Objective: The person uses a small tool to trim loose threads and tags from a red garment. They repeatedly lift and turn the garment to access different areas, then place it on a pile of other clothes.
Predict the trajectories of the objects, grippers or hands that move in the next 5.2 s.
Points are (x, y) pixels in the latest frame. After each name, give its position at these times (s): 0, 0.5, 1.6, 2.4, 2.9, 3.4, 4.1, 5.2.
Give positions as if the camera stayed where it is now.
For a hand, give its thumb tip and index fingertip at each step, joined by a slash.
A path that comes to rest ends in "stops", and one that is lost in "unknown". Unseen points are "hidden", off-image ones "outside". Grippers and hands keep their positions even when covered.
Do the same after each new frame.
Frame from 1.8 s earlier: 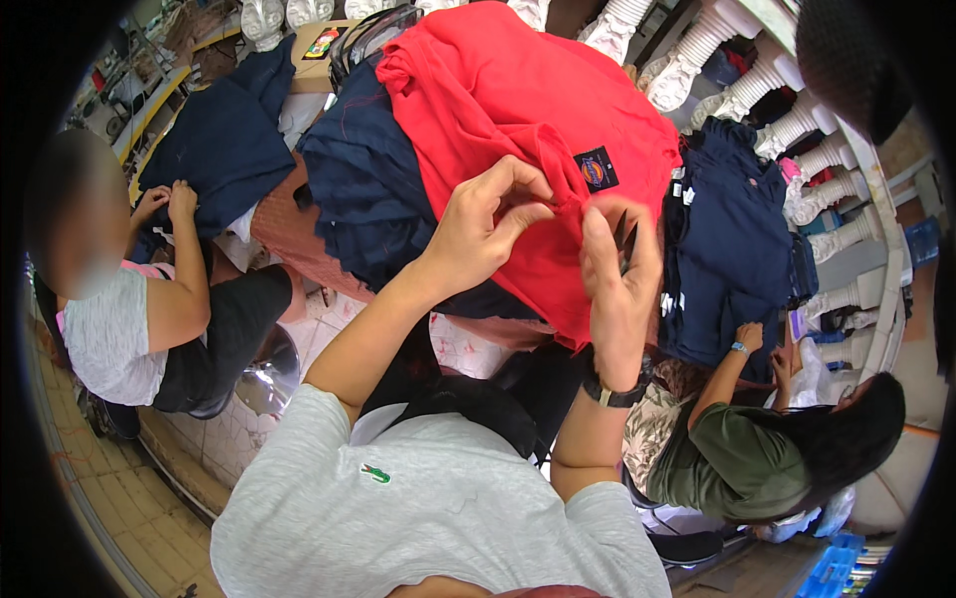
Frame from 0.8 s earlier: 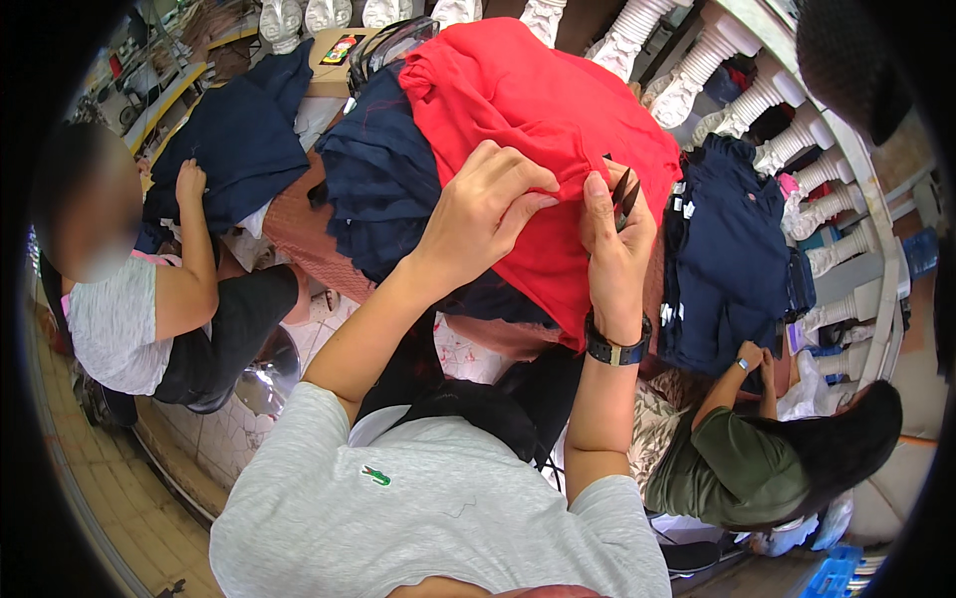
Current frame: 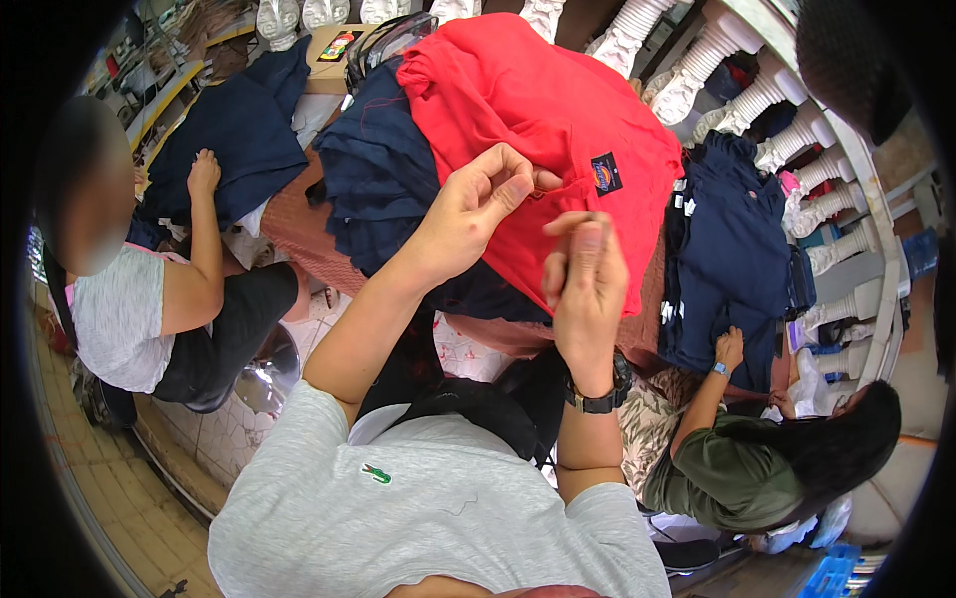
black thread snips: (580, 221) (548, 239) (620, 215) (535, 250) (579, 274) (594, 239) (651, 206) (630, 236)
left hand: (531, 176)/(530, 191) (542, 196)/(536, 206) (535, 188)/(528, 191) (532, 199)/(521, 209) (515, 235)/(496, 222) (500, 207)/(479, 187) (524, 156)/(494, 96) (544, 288)/(540, 286)
right hand: (594, 215)/(553, 236) (565, 201)/(536, 240) (587, 190)/(595, 182) (551, 209)/(520, 242) (583, 222)/(567, 242) (549, 204)/(564, 210) (600, 175)/(610, 155) (587, 214)/(622, 192)

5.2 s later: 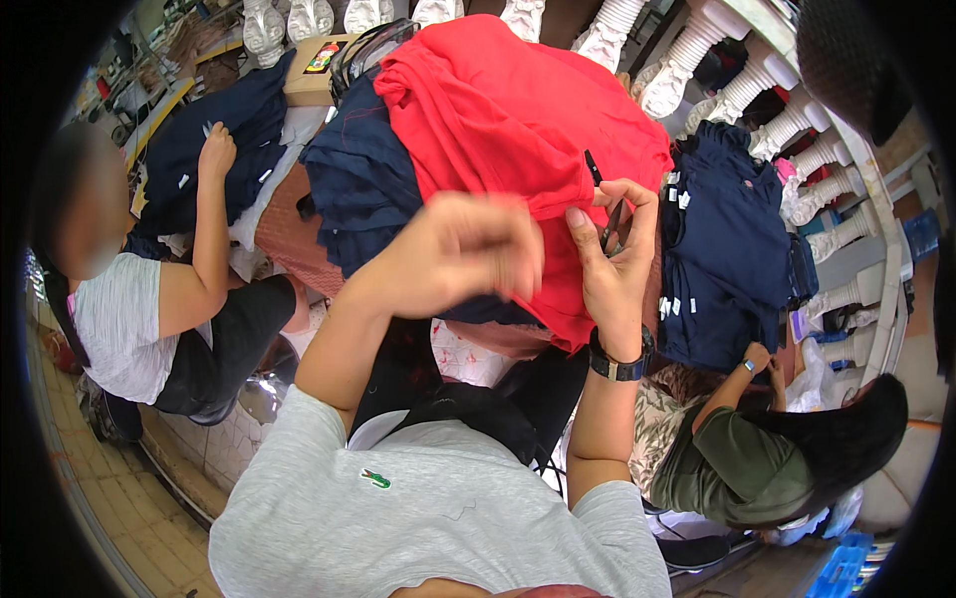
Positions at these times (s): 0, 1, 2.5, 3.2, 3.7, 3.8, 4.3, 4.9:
red t-shirt: (523, 138) (516, 135) (512, 131) (505, 144) (501, 156) (509, 143) (545, 116) (552, 150)
black thread snips: (614, 232) (598, 236) (619, 206) (650, 248) (672, 287) (709, 249) (815, 131) (770, 74)
left hand: (523, 290)/(520, 288) (534, 196)/(530, 198) (468, 172)/(458, 133) (375, 97)/(359, 32) (281, 76)/(285, 23) (284, 53)/(286, 10) outside (479, 95)/(483, 13)
right hand: (568, 211)/(603, 187) (553, 215)/(587, 198) (589, 162)/(579, 180) (594, 210)/(605, 191) (642, 268)/(654, 252) (667, 224)/(676, 218) (775, 66)/(769, 67) (718, 40)/(733, 56)

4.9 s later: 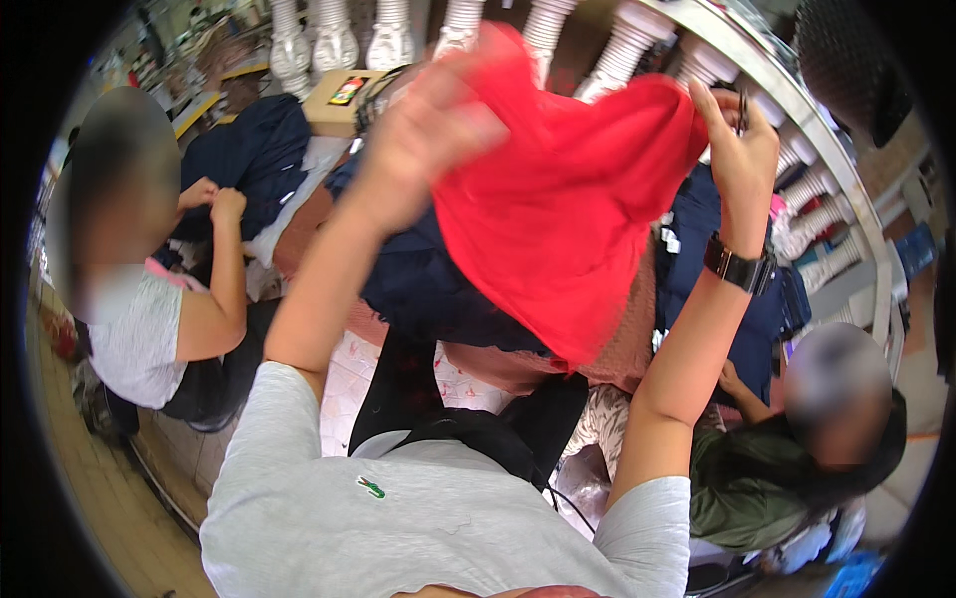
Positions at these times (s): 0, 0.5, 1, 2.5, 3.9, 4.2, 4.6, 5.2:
red t-shirt: (556, 187) (515, 194) (521, 174) (536, 183) (533, 174) stops
black thread snips: (742, 114) hidden hidden (610, 253) (597, 260) (596, 261) (599, 264) (621, 220)
left hand: (500, 139)/(505, 71) (528, 302)/(545, 299) (476, 50)/(460, 9) (566, 150)/(566, 141) (558, 195)/(543, 188) (546, 190)/(534, 183) (556, 183)/(544, 193) (544, 172)/(542, 171)
right hand: (696, 89)/(711, 101) (485, 123)/(500, 107) (543, 40)/(552, 40) (575, 228)/(587, 224) (570, 238)/(584, 227) (566, 244)/(585, 230) (572, 249)/(586, 232) (594, 194)/(597, 188)

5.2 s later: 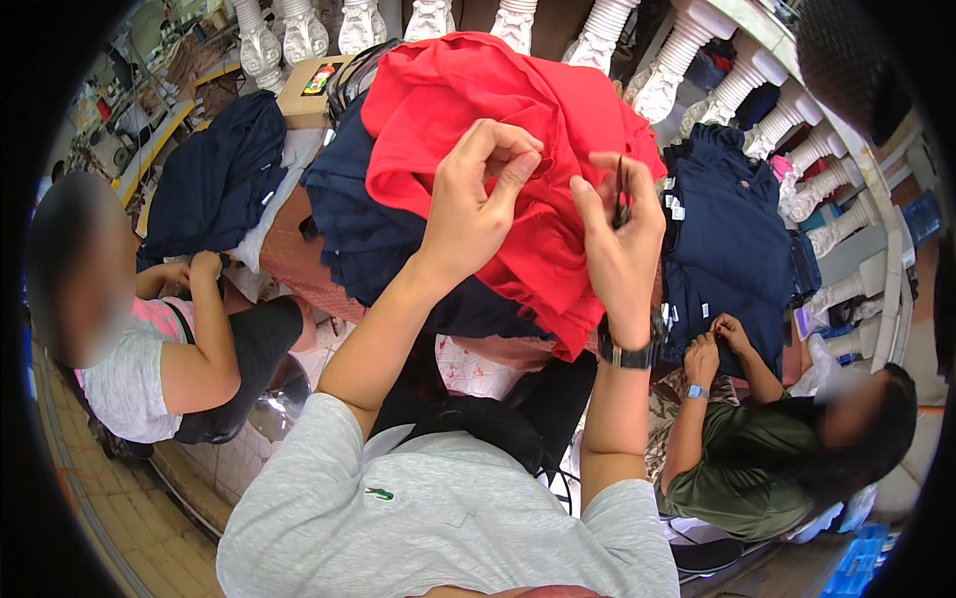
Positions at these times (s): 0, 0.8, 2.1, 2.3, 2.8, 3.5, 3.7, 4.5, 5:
black thread snips: (620, 202) (571, 253) (552, 218) (546, 213) (605, 215) (561, 231) (540, 223) (568, 228) (582, 230)
left hand: (527, 153)/(525, 152) (539, 168)/(535, 163) (519, 168)/(522, 170) (521, 171)/(523, 174) (541, 180)/(543, 168) (513, 178)/(510, 173) (505, 181)/(503, 177) (507, 194)/(502, 189) (526, 215)/(511, 204)
right hand: (587, 174)/(590, 166) (543, 235)/(551, 220) (568, 182)/(536, 232) (555, 176)/(535, 231) (625, 177)/(586, 216) (571, 186)/(537, 245) (548, 183)/(526, 245) (530, 176)/(533, 228) (554, 215)/(557, 207)

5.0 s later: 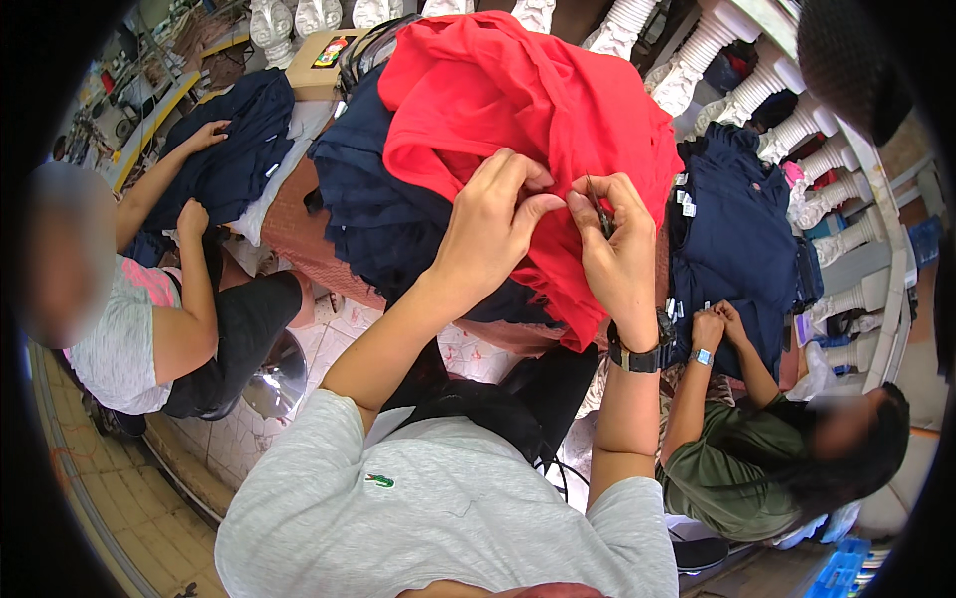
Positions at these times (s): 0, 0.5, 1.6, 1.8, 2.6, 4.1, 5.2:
black thread snips: (603, 218) (616, 222) (615, 247) (552, 271) hidden hidden hidden
left hand: (548, 198)/(533, 185) (560, 204)/(549, 185) (543, 208)/(537, 207) (534, 203)/(530, 205) (528, 213)/(523, 217) (522, 222)/(522, 226) (513, 231)/(513, 227)
right hand: (576, 200)/(579, 192) (583, 204)/(602, 181) (597, 220)/(599, 204) (574, 239)/(532, 263) (551, 213)/(528, 251) (566, 236)/(560, 261) (528, 219)/(529, 249)

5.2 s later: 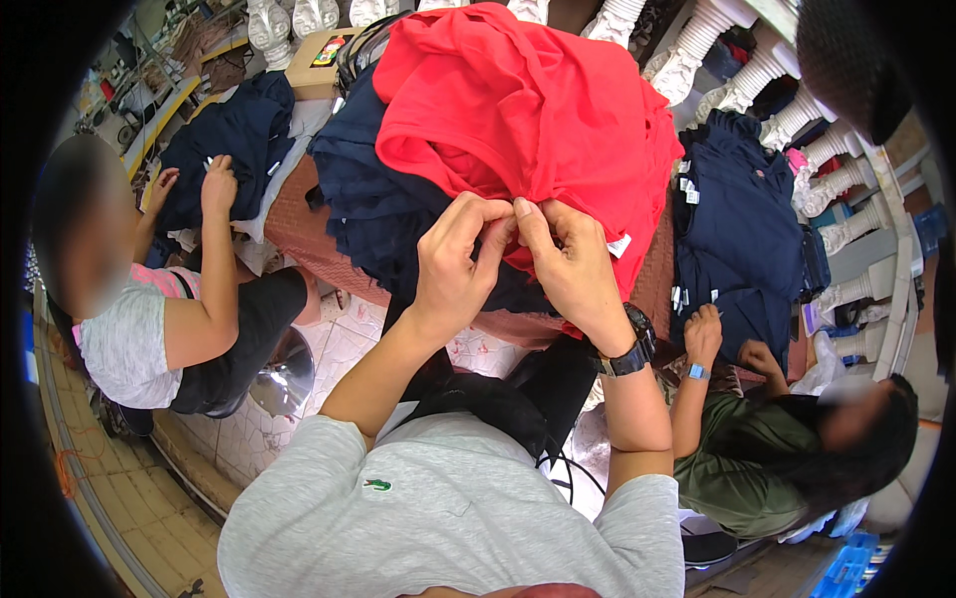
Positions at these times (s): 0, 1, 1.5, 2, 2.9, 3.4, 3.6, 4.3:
black thread snips: hidden (625, 205) (623, 209) (614, 206) (641, 179) (632, 199) (636, 196) (650, 212)
left hand: (509, 218)/(509, 213) (557, 174)/(558, 158) (557, 162)/(550, 153) (565, 161)/(559, 156) (558, 96)/(561, 71) (590, 149)/(582, 145) (573, 155)/(562, 148) (565, 155)/(562, 149)
right hand: (523, 205)/(527, 236) (584, 186)/(590, 167) (591, 188)/(595, 169) (580, 184)/(586, 169) (608, 162)/(598, 157) (599, 168)/(598, 167) (605, 163)/(595, 171) (625, 201)/(601, 189)

